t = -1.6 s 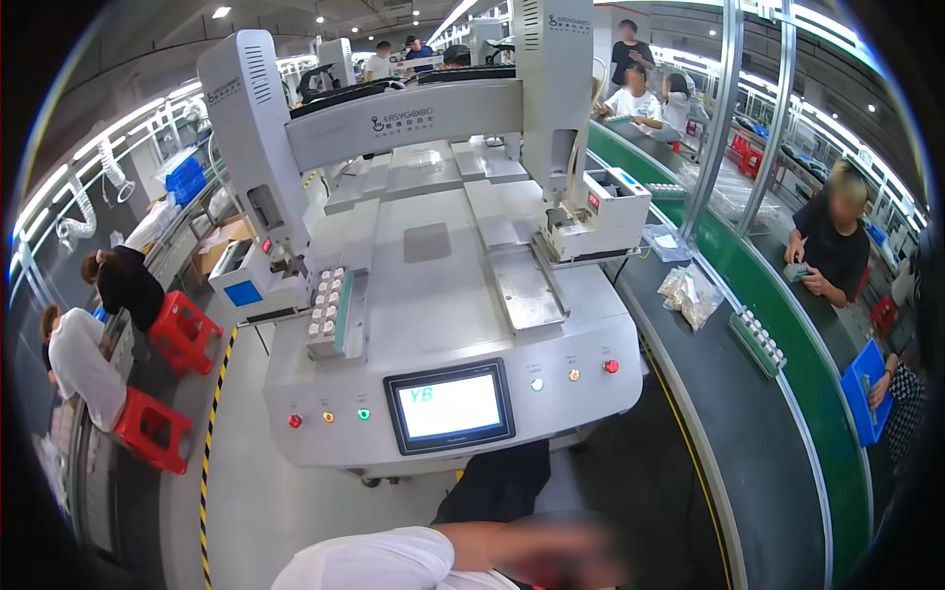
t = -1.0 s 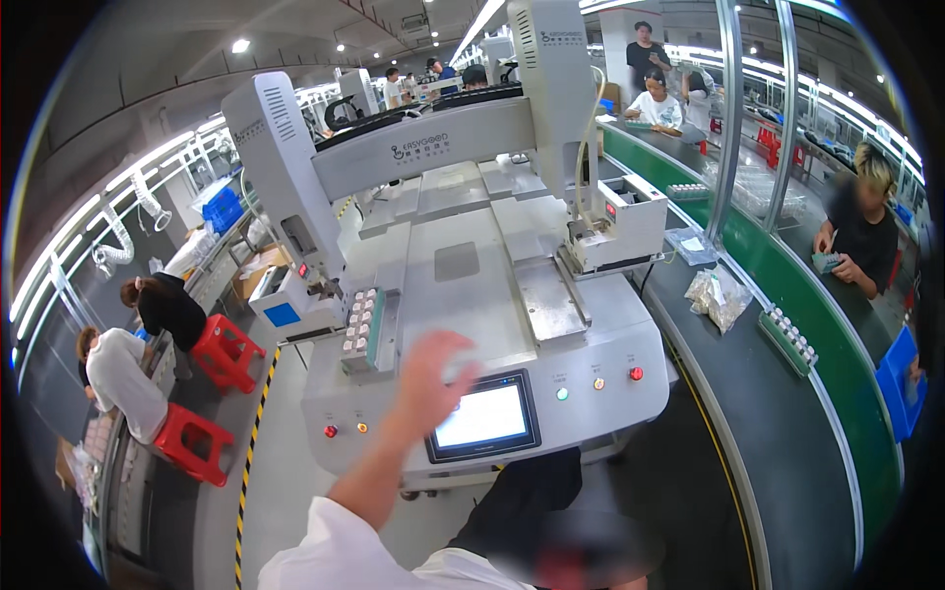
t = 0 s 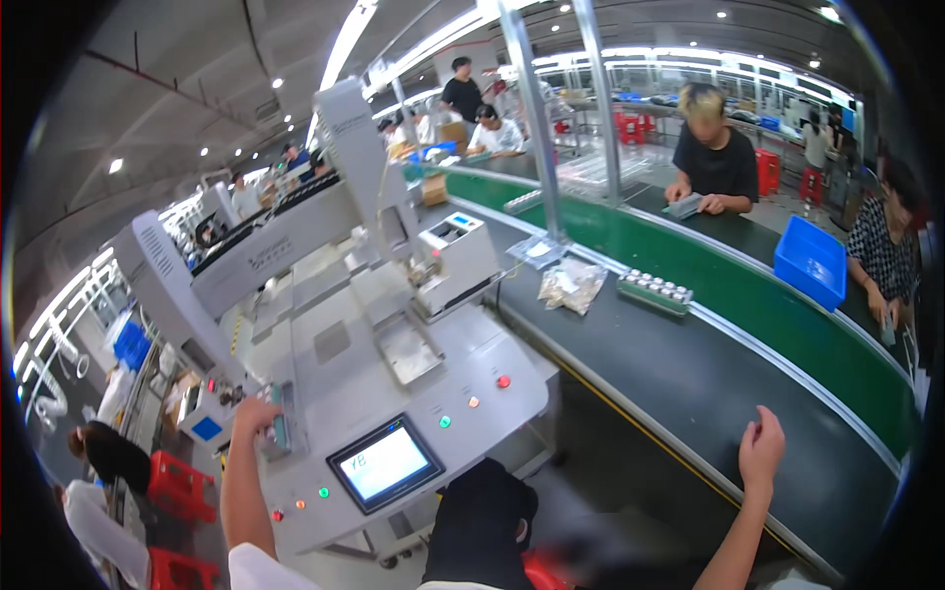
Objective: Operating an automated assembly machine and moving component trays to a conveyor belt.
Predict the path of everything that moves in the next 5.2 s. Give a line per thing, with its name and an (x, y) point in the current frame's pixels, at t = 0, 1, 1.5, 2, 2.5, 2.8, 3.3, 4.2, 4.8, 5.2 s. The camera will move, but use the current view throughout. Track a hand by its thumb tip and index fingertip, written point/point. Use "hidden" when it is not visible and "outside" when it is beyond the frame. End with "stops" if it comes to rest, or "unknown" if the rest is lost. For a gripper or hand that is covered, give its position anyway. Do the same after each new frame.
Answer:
metal fixture tray of white components: (275, 417) (611, 324) (747, 291) (743, 288) (723, 276) stops
metal fixture tray of white components: (654, 292) (654, 292) (654, 292) (654, 292) (654, 292) (644, 296) (702, 411) (686, 409) (687, 415) (692, 415)
left hand: (277, 412)/(263, 421) (608, 328)/(593, 321) (749, 299)/(738, 294) (745, 298)/(737, 293) (657, 294)/(666, 267) (634, 310)/(646, 285) (687, 426)/(697, 398) (657, 424)/(665, 373) (654, 428)/(660, 381) (654, 428)/(661, 380)
right hand: (754, 426)/(759, 409) (741, 429)/(744, 427) (740, 435)/(743, 424) (741, 432)/(743, 420) (744, 427)/(747, 418) (738, 426)/(742, 415) (767, 413)/(771, 405) (706, 441)/(720, 407) (706, 448)/(725, 404) (716, 448)/(731, 407)

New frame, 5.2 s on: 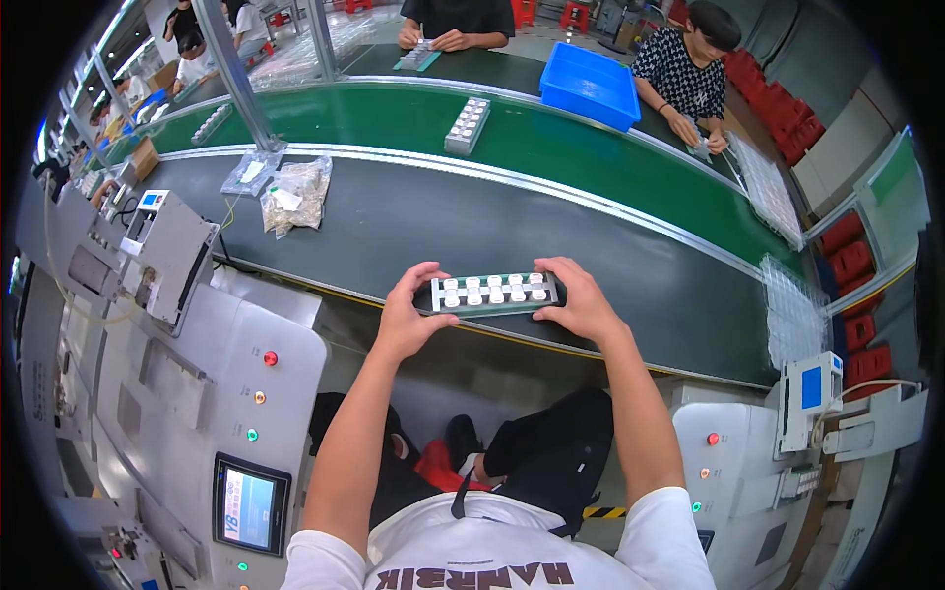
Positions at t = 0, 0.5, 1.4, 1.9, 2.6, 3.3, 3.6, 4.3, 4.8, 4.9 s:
metal fixture tray of white components: (493, 294) (491, 292) (493, 292) (505, 283) (202, 412) (173, 390) (171, 391) (174, 383) stops
flat green strip: hidden hidden hidden hidden hidden (182, 372) (181, 372) (187, 364) (198, 348) (198, 348)
left hand: (456, 322)/(439, 266) (456, 319)/(441, 270) (483, 313)/(473, 279) (515, 313)/(511, 276) (231, 395)/(209, 382) (186, 364)/(172, 383) (178, 367)/(173, 383) (170, 351)/(165, 368) (149, 334)/(140, 363) (142, 329)/(132, 357)
right hand: (539, 315)/(538, 267) (538, 311)/(535, 267) (529, 309)/(531, 277) (564, 270)/(567, 231) (604, 281)/(605, 272) stops

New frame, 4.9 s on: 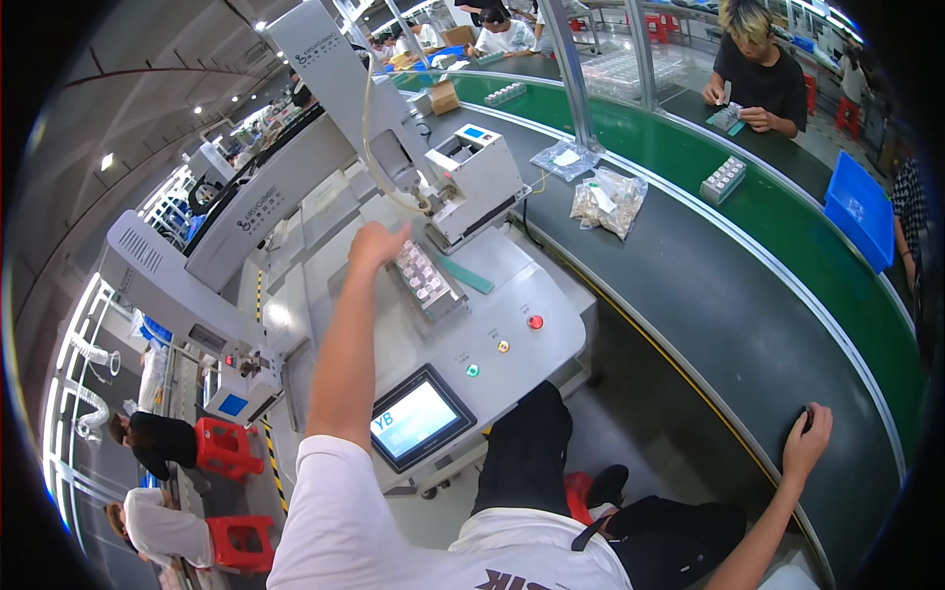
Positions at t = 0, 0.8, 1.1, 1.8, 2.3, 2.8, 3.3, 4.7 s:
flat green strip: (465, 274) (459, 273) (486, 284) (429, 259) (430, 266) (432, 269) stops
left hand: (409, 227)/(381, 242) (396, 348)/(382, 323) (403, 346)/(388, 319) (443, 335)/(399, 288) (442, 328)/(395, 286) (433, 328)/(388, 284) (382, 214)/(408, 222) (396, 217)/(419, 226)
right hand: (809, 414)/(813, 406) (474, 296)/(484, 289) (528, 310)/(532, 309) (441, 276)/(451, 282) (449, 294)/(447, 284) (460, 325)/(441, 287) (444, 330)/(453, 289) (461, 313)/(454, 285)

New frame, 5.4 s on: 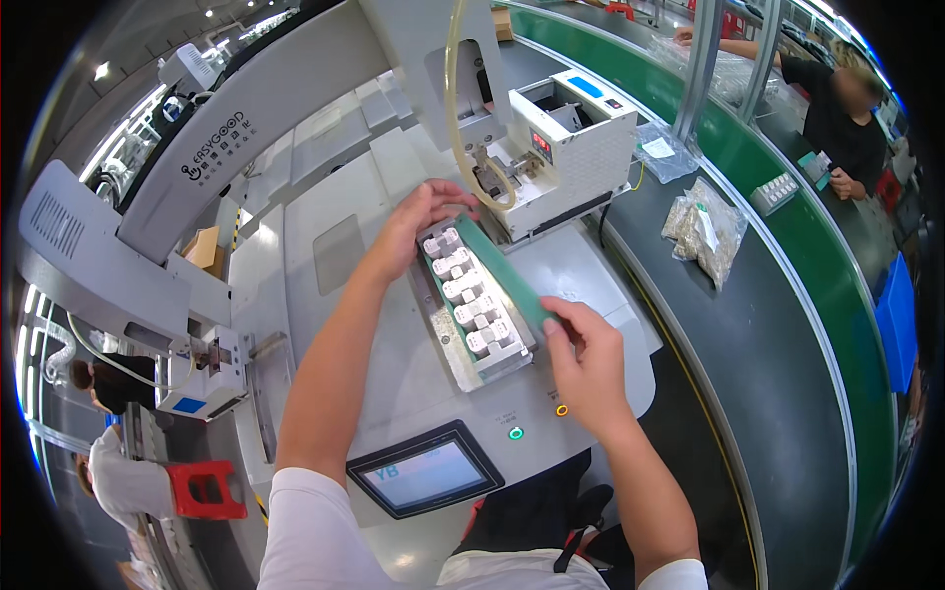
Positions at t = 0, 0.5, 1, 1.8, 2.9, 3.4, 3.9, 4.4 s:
metal fixture tray of white components: (471, 299) (466, 296) (464, 298) (468, 295) (478, 300) (480, 298) (476, 295) (463, 323)
left hand: (423, 180)/(459, 191) (423, 183)/(454, 196) (429, 184)/(451, 201) (435, 185)/(461, 201) (442, 267)/(473, 266) (446, 256)/(462, 256) (443, 261)/(479, 253) (500, 450)/(511, 423)
right hand: (547, 331)/(538, 302) (531, 338)/(531, 315) (505, 392)/(518, 330) (470, 368)/(513, 327) (477, 353)/(512, 335) (479, 347)/(514, 330) (542, 408)/(591, 361) (657, 488)/(662, 482)

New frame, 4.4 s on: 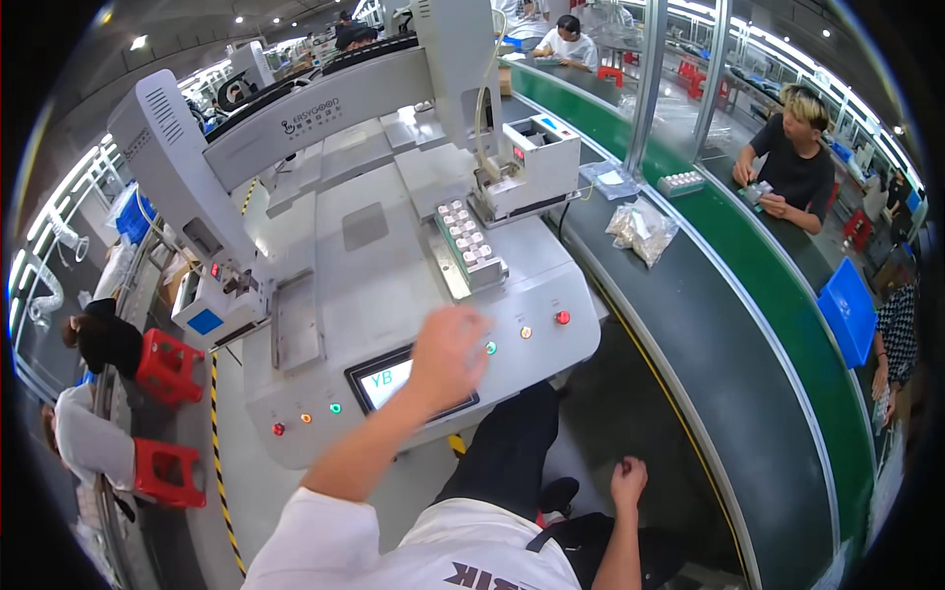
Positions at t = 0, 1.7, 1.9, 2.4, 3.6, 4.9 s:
metal fixture tray of white components: (468, 243) (462, 237) (460, 236) (463, 239) (458, 226) (458, 226)
left hand: (483, 351)/(494, 318) (454, 272)/(460, 259) (465, 247)/(472, 238) (461, 258)/(459, 241) (504, 392)/(502, 363) (550, 474)/(547, 469)
right hand: (620, 467)/(625, 463) (483, 275)/(512, 264) (485, 276)/(510, 265) (478, 278)/(513, 258) (599, 512)/(600, 509) (595, 514)/(597, 513)

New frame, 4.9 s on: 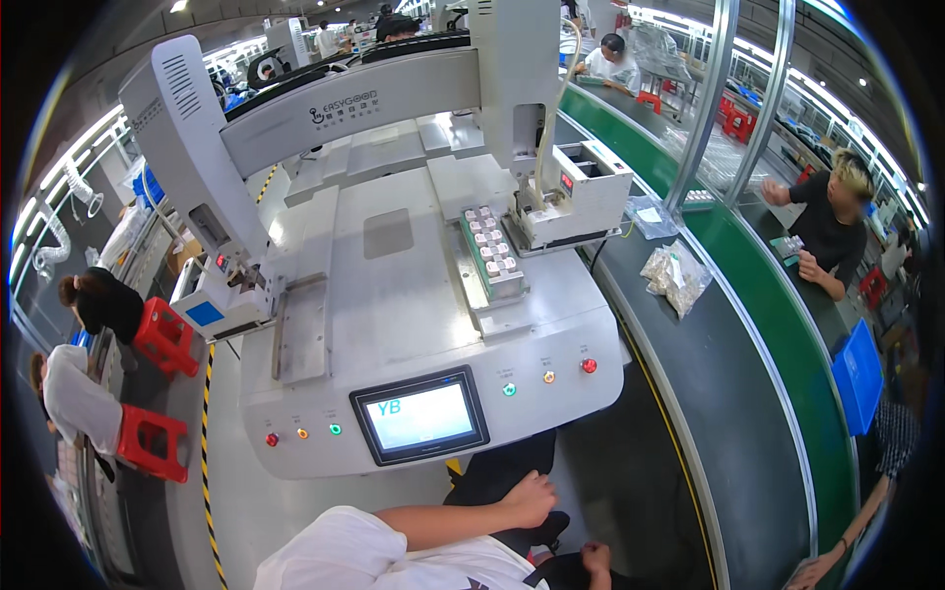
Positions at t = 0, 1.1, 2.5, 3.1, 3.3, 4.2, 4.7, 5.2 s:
metal fixture tray of white components: hidden outside outside (787, 586) outside (639, 549) (588, 541) (579, 534)
left hand: (548, 509)/(546, 503) (571, 501)/(570, 499) (553, 518)/(550, 510) (566, 518)/(563, 514) (567, 520)/(566, 517) (608, 525)/(631, 535) (579, 512)/(616, 522) (562, 506)/(612, 506)
right hand: (583, 547)/(585, 546) (576, 537)/(577, 533) (666, 551)/(669, 546) (785, 581)/(799, 589) (787, 586)/outside (630, 562)/(654, 559) (561, 582)/(627, 562) (560, 580)/(603, 569)

